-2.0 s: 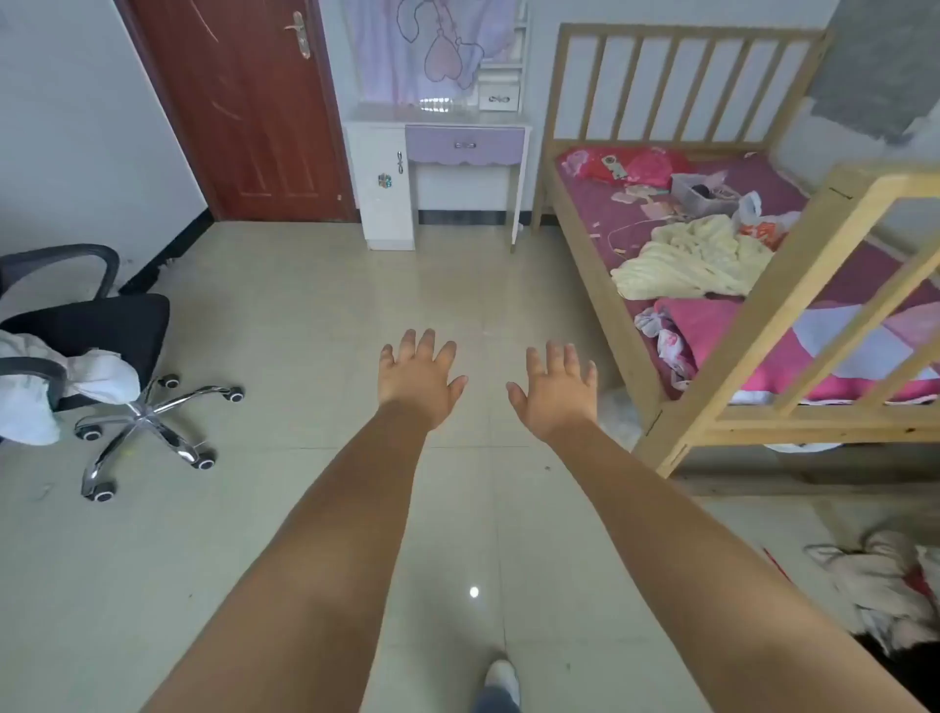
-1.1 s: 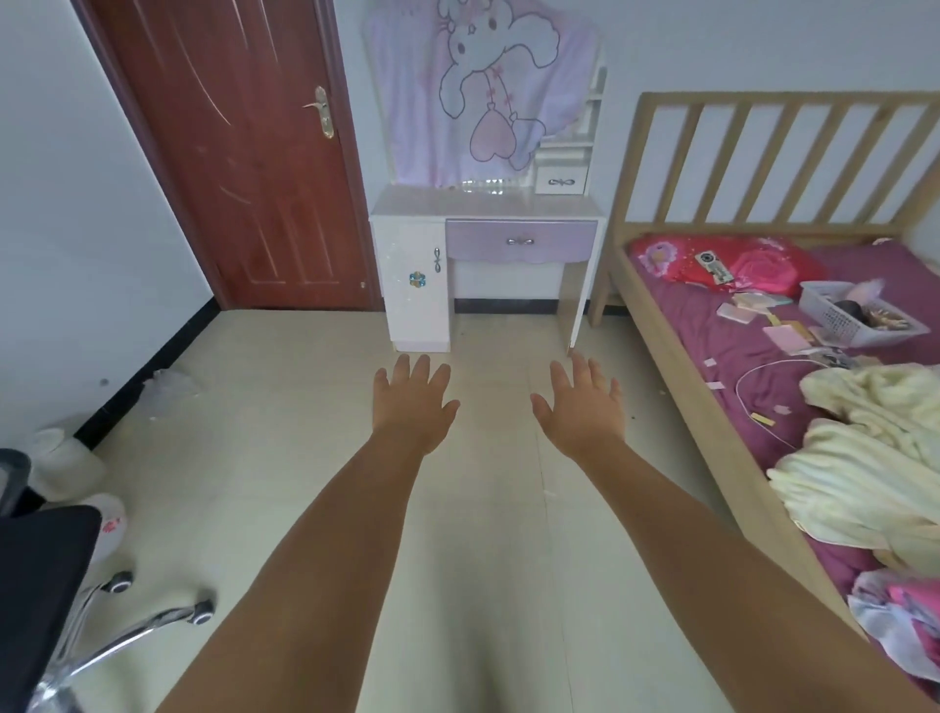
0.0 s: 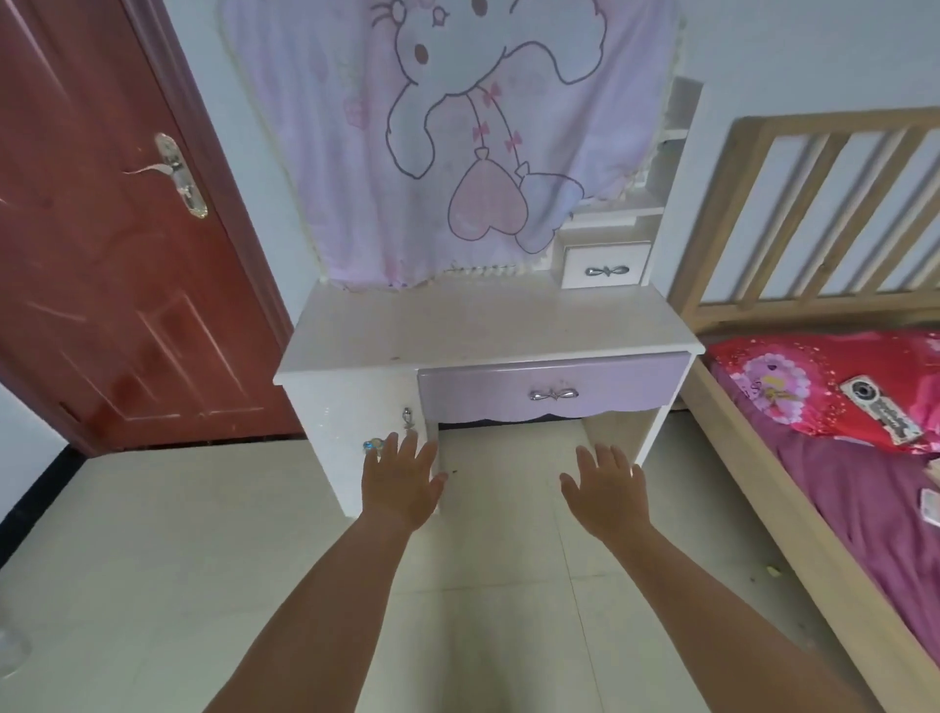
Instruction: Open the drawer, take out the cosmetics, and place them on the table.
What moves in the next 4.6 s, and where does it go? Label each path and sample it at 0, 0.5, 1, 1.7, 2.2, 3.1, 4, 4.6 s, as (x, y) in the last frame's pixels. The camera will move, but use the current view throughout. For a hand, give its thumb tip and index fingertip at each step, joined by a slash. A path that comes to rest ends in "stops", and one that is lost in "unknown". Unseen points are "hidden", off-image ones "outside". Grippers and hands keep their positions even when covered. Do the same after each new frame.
purple-front vanity drawer: (554, 390) (554, 390) (557, 395) (563, 409) (567, 433) (570, 466) stops
dark rectangular foundation bottle: hidden hidden hidden hidden (461, 385) (458, 389) (382, 353) (309, 339)
beige foundation bottle with black cap: hidden hidden hidden (496, 352) (496, 352) (490, 377) (434, 340) (350, 334)
left hand: (442, 466)/(431, 434) (495, 384)/(487, 366) (477, 402)/(479, 378) (478, 406)/(484, 395) (485, 418)/(491, 414) (464, 411)/(451, 408) (382, 377)/(377, 376) (312, 353)/(310, 359)
right hand: (565, 472)/(578, 442) (566, 392)/(565, 403) (544, 401)/(547, 393) (546, 398)/(549, 387) (552, 423)/(554, 410) (496, 418)/(482, 415) (445, 368)/(429, 354) (365, 356)/(346, 352)

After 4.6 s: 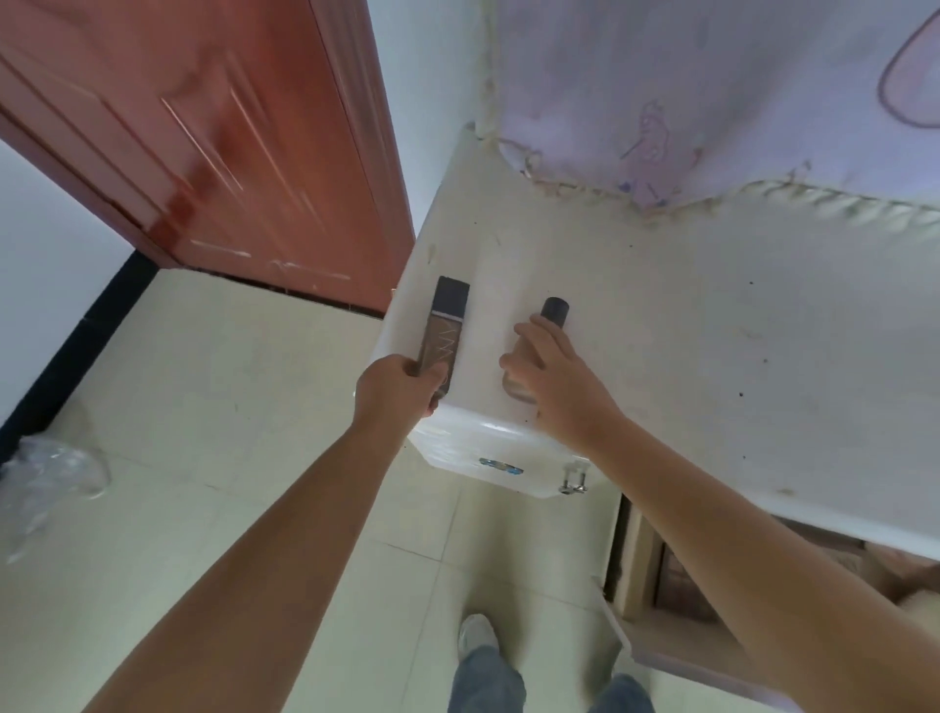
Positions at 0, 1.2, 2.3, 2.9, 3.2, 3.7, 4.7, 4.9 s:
beige foundation bottle with black cap: (535, 348) (520, 343) (520, 343) (505, 339) (495, 340) (488, 354) stops
nine-pan eyeshadow palette: (684, 588) (676, 570) (598, 390) (597, 388) (574, 384) stops
small pink square blush: hidden (847, 641) (715, 406) (662, 396) (638, 389) (659, 401) stops
clear false eyelash tray: (799, 580) (799, 580) (799, 580) (799, 580) (799, 580) (799, 580) (818, 596) (843, 612)
white oval sunscreen bottle: outside outside outside outside outside outside (904, 634) (920, 639)
left hand: (440, 362)/(436, 382) (706, 593)/(693, 542) (612, 350)/(615, 332) (535, 350)/(527, 327) (530, 359)/(515, 331) (587, 413)/(578, 350) (776, 592)/(766, 514) (793, 593)/(787, 550)
right hand: (549, 393)/(510, 366) (808, 634)/(813, 601) (714, 385)/(718, 343) (671, 388)/(660, 367) (634, 391)/(628, 382) (659, 403)/(657, 387) (868, 620)/(936, 603) (875, 625)/(931, 601)

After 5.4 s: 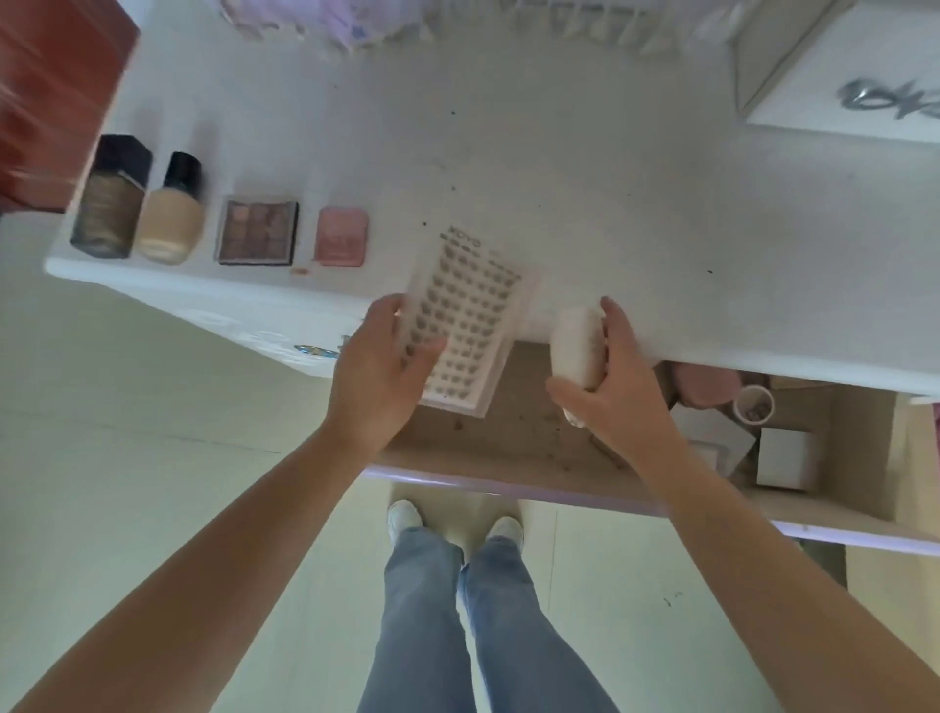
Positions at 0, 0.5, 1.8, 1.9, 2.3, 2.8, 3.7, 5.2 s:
clear false eyelash tray: (466, 320) (436, 255) (430, 240) stops
white oval sunscreen bottle: (577, 357) (532, 259) (525, 247) (530, 253) stops
mauve square eyeshadow compact: hidden (619, 436) (619, 436) (619, 436) (619, 436) (629, 431) (620, 277) (602, 280)
tiny clear case with white powder: (705, 457) (705, 457) hidden hidden (681, 453) (718, 448) (706, 288) (688, 286)
rectangular mirrored silver palette: (712, 437) (712, 437) (712, 437) (712, 437) (712, 437) (712, 437) (712, 437) (692, 430)
left hand: (437, 331)/(413, 302) (407, 253)/(379, 234) (447, 302)/(425, 236) (446, 317)/(433, 249) (550, 444)/(567, 412) (629, 432)/(634, 433) (610, 299)/(609, 260) (641, 391)/(610, 352)
right hand: (544, 375)/(597, 290) (530, 299)/(531, 211) (497, 275)/(541, 207) (497, 274)/(543, 205) (664, 438)/(667, 432) (690, 449)/(726, 430) (690, 300)/(713, 250) (711, 436)/(721, 405)

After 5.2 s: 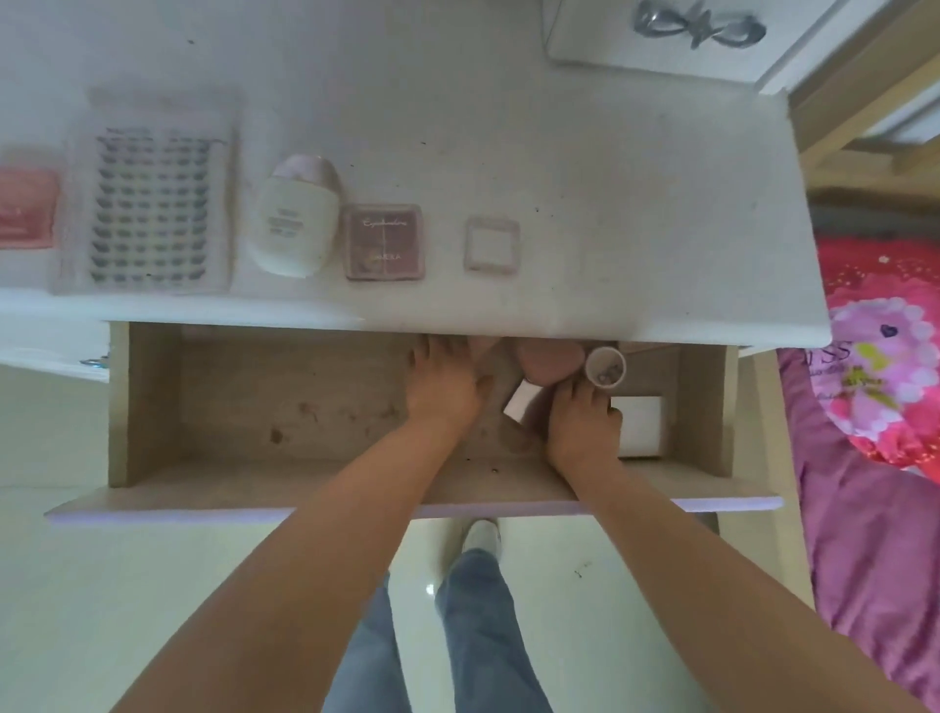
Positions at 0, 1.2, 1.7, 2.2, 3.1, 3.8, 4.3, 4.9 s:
peach cosmetic tube: (473, 350) (582, 243) (565, 231) (556, 244) stops
rectangular mirrored silver palette: (543, 407) (700, 258) stops
rounded dusty-pink compact: (548, 357) (548, 357) (548, 357) (505, 376) (582, 428) (695, 184) (677, 169) (655, 145)
square mirrored silver compact: (637, 426) (637, 426) (637, 426) (635, 426) (661, 450) (836, 222) (778, 188) (759, 155)
left hand: (483, 371)/(448, 331) (584, 278)/(594, 217) (606, 270)/(588, 218) (485, 403)/(488, 356) (582, 471)/(551, 408) (704, 236)/(661, 162) (676, 213)/(657, 130) (633, 235)/(644, 171)
right hand: (561, 412)/(571, 377) (692, 300)/(689, 236) (684, 289)/(659, 230) (607, 427)/(642, 391) (631, 453)/(649, 427) (810, 269)/(824, 241) (769, 227)/(769, 190) (770, 265)/(753, 257)

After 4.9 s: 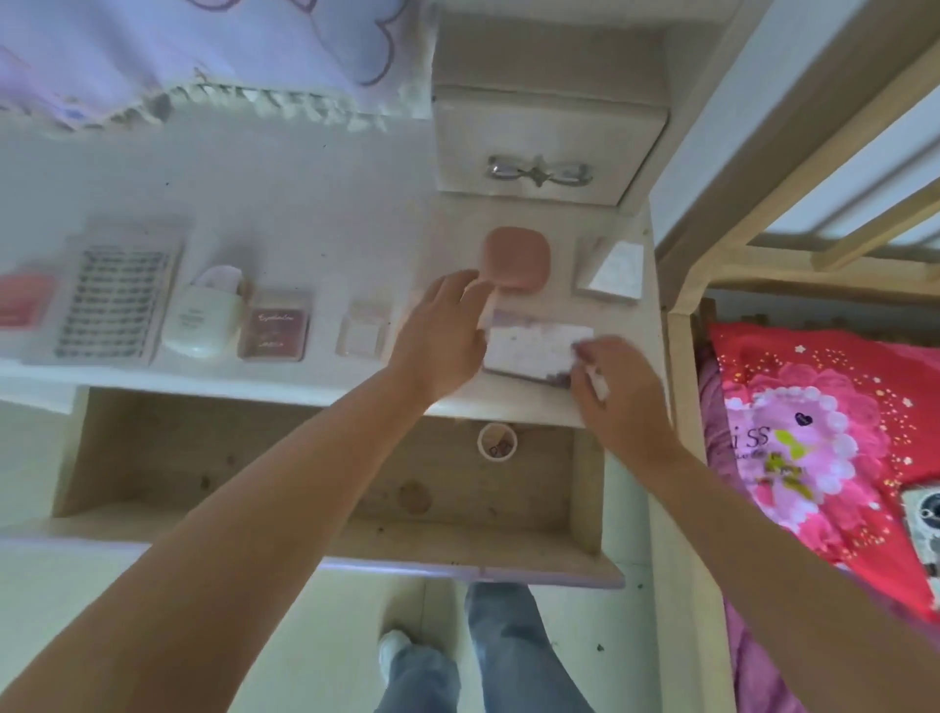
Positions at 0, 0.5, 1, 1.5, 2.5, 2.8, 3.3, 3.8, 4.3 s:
small round white jar: (498, 441) (489, 457) (470, 445) (465, 489) (442, 244) (451, 241) stops
small clear pale makeup palette: (454, 417) (454, 417) (454, 417) (405, 493) (370, 254) (390, 252) (372, 248) stops
rose-brown square makeup palette: hidden (531, 422) (531, 422) (531, 422) (531, 422) (531, 422) (531, 422) (500, 407) (407, 482)
left hand: (470, 333)/(482, 282) (315, 570)/(321, 527) (379, 509)/(368, 491) (383, 493)/(407, 449) (357, 291)/(358, 228) (363, 269)/(381, 226) (328, 561)/(330, 524) (329, 560)/(338, 527) (320, 570)/(320, 511)
right hand: (572, 365)/(572, 355) (492, 469)/(489, 448) (463, 447)/(458, 390) (449, 504)/(457, 462) (445, 252)/(430, 214) (453, 255)/(444, 231) (453, 510)/(452, 485) (482, 435)/(518, 397) (407, 511)/(423, 468)

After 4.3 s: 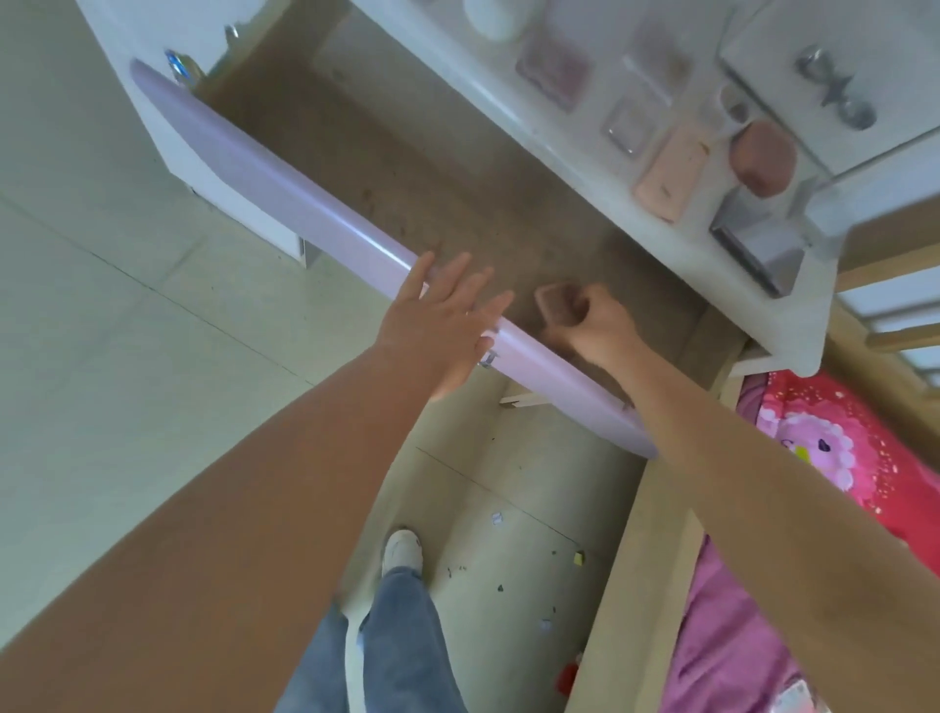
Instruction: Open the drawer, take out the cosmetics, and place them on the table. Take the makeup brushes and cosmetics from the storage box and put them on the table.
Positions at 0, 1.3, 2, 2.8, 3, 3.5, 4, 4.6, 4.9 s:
purple-front vanity drawer: (448, 257) (448, 257) (532, 241) (528, 202) (528, 202) (528, 202) hidden hidden hidden
rose-brown square makeup palette: (561, 306) (601, 6) (601, 6) (601, 6) (601, 6) hidden hidden hidden hidden
left hand: (491, 323)/(512, 271) (359, 239)/(385, 178) (418, 148)/(448, 87) (496, 67)/outside outside unknown
right hand: (538, 336)/(565, 308) (484, 223)/(515, 197) (551, 273)/(599, 226) (547, 196)/(588, 125) outside unknown

